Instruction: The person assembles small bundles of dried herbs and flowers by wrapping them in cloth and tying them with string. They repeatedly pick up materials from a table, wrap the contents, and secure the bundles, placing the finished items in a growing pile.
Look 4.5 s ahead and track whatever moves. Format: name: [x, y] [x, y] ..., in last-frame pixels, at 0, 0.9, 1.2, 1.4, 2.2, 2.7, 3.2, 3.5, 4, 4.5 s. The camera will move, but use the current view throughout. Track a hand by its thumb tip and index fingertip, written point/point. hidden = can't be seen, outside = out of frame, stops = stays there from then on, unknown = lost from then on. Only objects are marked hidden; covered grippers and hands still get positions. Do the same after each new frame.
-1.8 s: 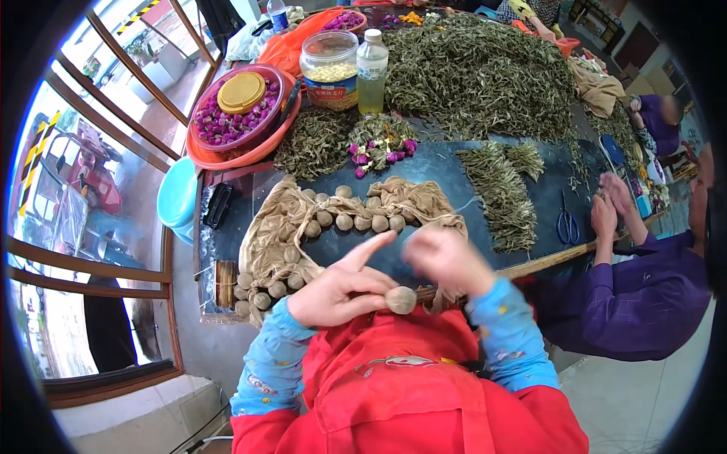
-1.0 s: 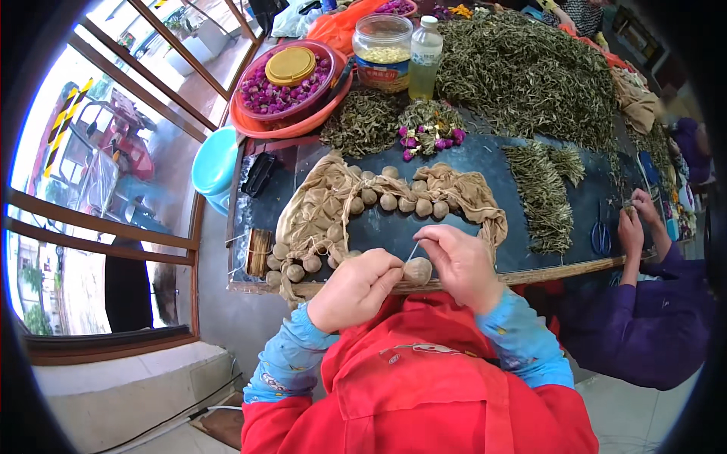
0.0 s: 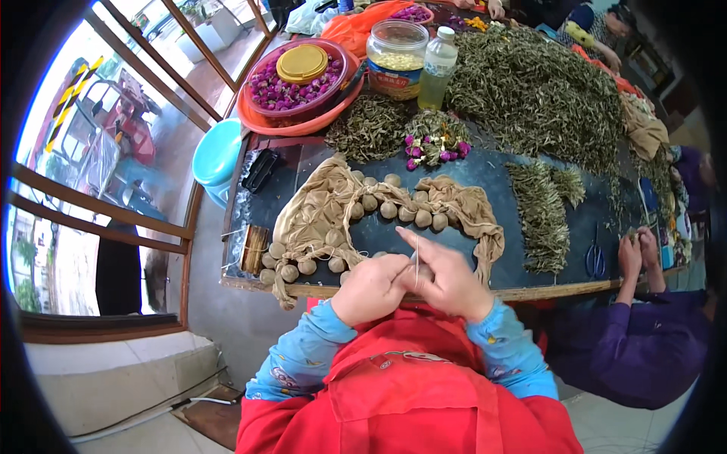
beige stocking cloth with tied balls: [323, 227] [322, 233] [319, 228] [323, 227] [365, 257] [326, 247] [345, 255] [340, 248] [380, 272] [372, 233]
thin white string: [417, 263] [434, 286] hidden hidden hidden hidden hidden hidden hidden hidden
left hand: [411, 269]/[406, 273] [422, 292]/[429, 290] [392, 224]/[397, 219] [402, 212]/[403, 206] [367, 210]/[364, 202] [406, 256]/[408, 247] [353, 202]/[370, 188] [335, 157]/[351, 141] [418, 193]/[429, 175] [373, 269]/[382, 259]
right hand: [405, 270]/[403, 230] [479, 239]/[467, 248] [539, 229]/[541, 224] [415, 280]/[419, 272] [511, 231]/[496, 226] [454, 234]/[440, 221] [379, 296]/[370, 291] [438, 318]/[428, 314] [389, 321]/[379, 302] [425, 326]/[431, 301]

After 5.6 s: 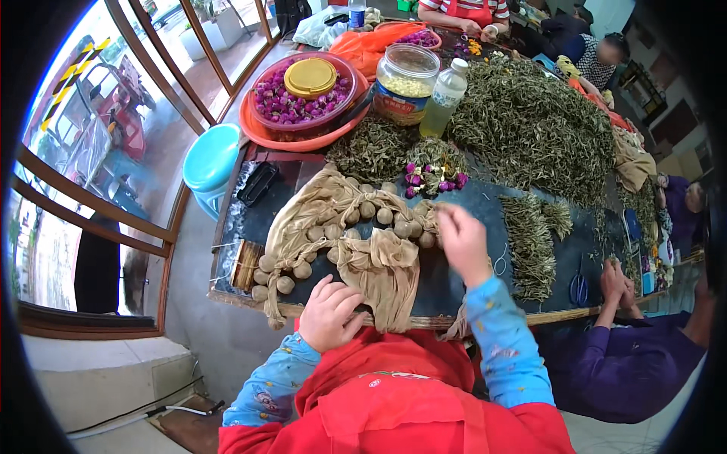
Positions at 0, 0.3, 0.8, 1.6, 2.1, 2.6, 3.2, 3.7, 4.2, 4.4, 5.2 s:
beige stocking cloth with tied balls: [366, 255] [366, 255] [366, 255] [366, 255] [366, 255] [366, 255] [366, 255] [366, 255] [366, 255] [366, 255] [328, 234]
herb bundle with purple flower: hidden [442, 177] [450, 210] [402, 312] [396, 302] [404, 303] [413, 308] [406, 326] [399, 339] [391, 296] [390, 288]
left hand: [363, 315]/[364, 299] [366, 315]/[362, 292] [351, 302]/[352, 287] [397, 314]/[404, 292] [392, 309]/[394, 284] [397, 312]/[404, 282] [396, 328]/[418, 298] [401, 308]/[418, 308] [397, 326]/[416, 320] [403, 332]/[406, 321] [395, 256]/[412, 232]
right hand: [441, 216]/[439, 212] [440, 193]/[441, 175] [458, 217]/[460, 204] [433, 300]/[412, 284] [406, 315]/[407, 301] [414, 314]/[419, 302] [405, 330]/[415, 292] [413, 326]/[418, 315] [402, 335]/[395, 318] [400, 298]/[394, 280] [376, 291]/[383, 279]

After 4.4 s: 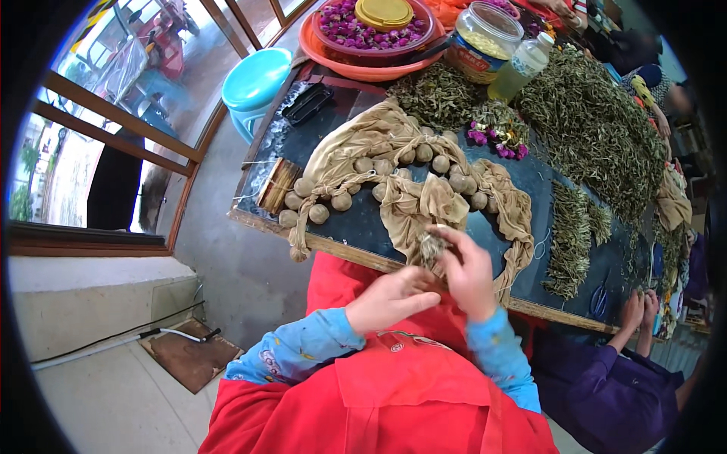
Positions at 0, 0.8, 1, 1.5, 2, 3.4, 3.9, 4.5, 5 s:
beige stocking cloth with tied balls: [400, 199] [375, 169] [374, 159] [367, 178] [373, 178] [380, 189] [382, 187] [386, 182] [376, 190]
herb bundle with purple flower: [429, 250] [428, 242] [424, 235] hidden hidden hidden hidden hidden hidden
left hand: [434, 292]/[439, 280] [441, 208]/[464, 188] [413, 214]/[423, 185] [419, 249]/[426, 239] [379, 199]/[418, 215] [435, 276]/[435, 289] [419, 270]/[443, 265] [430, 260]/[449, 258] [412, 257]/[426, 254]
right hand: [438, 254]/[436, 233] [414, 241]/[422, 230] [415, 240]/[445, 218] [413, 250]/[416, 230] [410, 241]/[409, 224] [458, 253]/[427, 231] [450, 258]/[410, 239] [424, 275]/[410, 275] [415, 293]/[411, 280]

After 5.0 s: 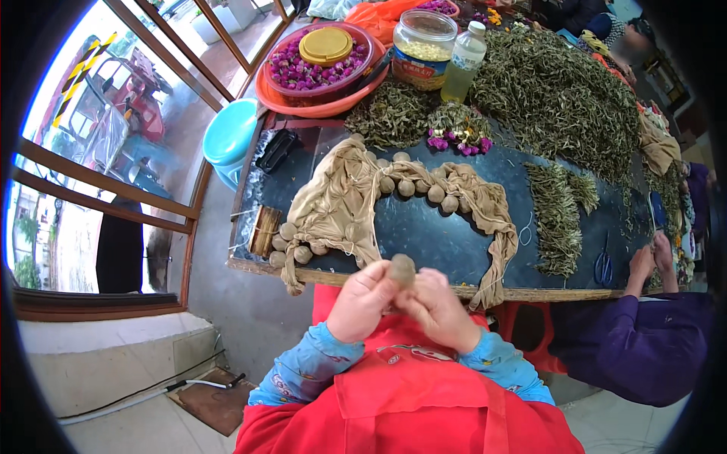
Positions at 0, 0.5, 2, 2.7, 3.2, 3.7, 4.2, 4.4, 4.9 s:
beige stocking cloth with tied balls: [346, 218] [341, 222] [337, 222] [337, 228] [339, 227] [344, 238] [352, 239] stops
left hand: [390, 273]/[406, 267] [416, 314]/[420, 304] [400, 296]/[397, 296] [397, 305]/[396, 318] [387, 321]/[383, 321] [389, 307]/[394, 322] [394, 300]/[404, 318] [394, 300]/[405, 319] [398, 295]/[411, 319]
right hand: [403, 305]/[397, 294] [418, 322]/[412, 295] [419, 303]/[412, 282] [404, 309]/[408, 288] [390, 302]/[390, 294] [405, 306]/[397, 304] [403, 302]/[394, 314] [405, 298]/[397, 311] [411, 294]/[406, 316]

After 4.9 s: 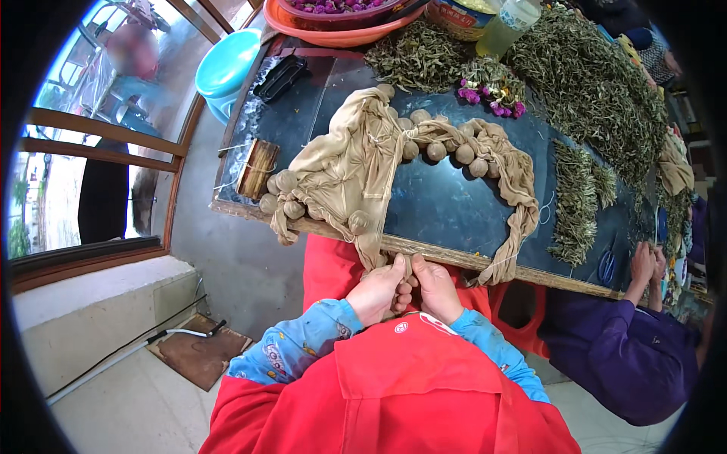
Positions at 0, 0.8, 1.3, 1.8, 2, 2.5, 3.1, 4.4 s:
left hand: [402, 254]/[413, 282] [402, 258]/[411, 277] [399, 254]/[412, 271] [397, 257]/[413, 276] [400, 260]/[414, 277] [400, 256]/[413, 272] [416, 283]/[418, 284] [418, 306]/[417, 305]
right hand: [416, 255]/[408, 277] [414, 262]/[402, 276] [417, 256]/[399, 272] [421, 256]/[404, 272] [416, 257]/[402, 275] [418, 254]/[399, 270] [400, 303]/[406, 275] [463, 301]/[431, 293]

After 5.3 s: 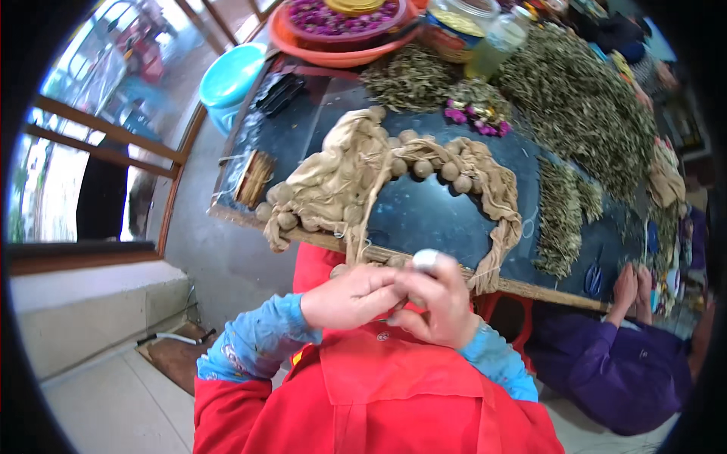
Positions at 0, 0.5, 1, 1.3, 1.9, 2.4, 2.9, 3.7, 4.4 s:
beige stocking cloth with tied balls: [341, 195] [344, 153] [361, 155] [353, 167] [350, 163] stops
thin white string: [529, 224] [529, 224] [522, 222] [478, 197] [414, 252] [421, 238] [422, 215] [417, 226] [420, 241]
left hand: [406, 290]/[409, 306] [383, 179]/[374, 183] [413, 212]/[424, 228] [420, 198]/[434, 214] [394, 212]/[393, 206] [381, 196]/[412, 203] [381, 201]/[402, 208] [394, 208]/[395, 207] [412, 222]/[405, 225]
right hand: [391, 306]/[398, 273] [507, 226]/[504, 228] [533, 210]/[536, 212] [482, 195]/[488, 188] [429, 264]/[433, 251] [470, 227]/[454, 188] [480, 248]/[476, 186] [423, 255]/[446, 209] [433, 255]/[439, 249]

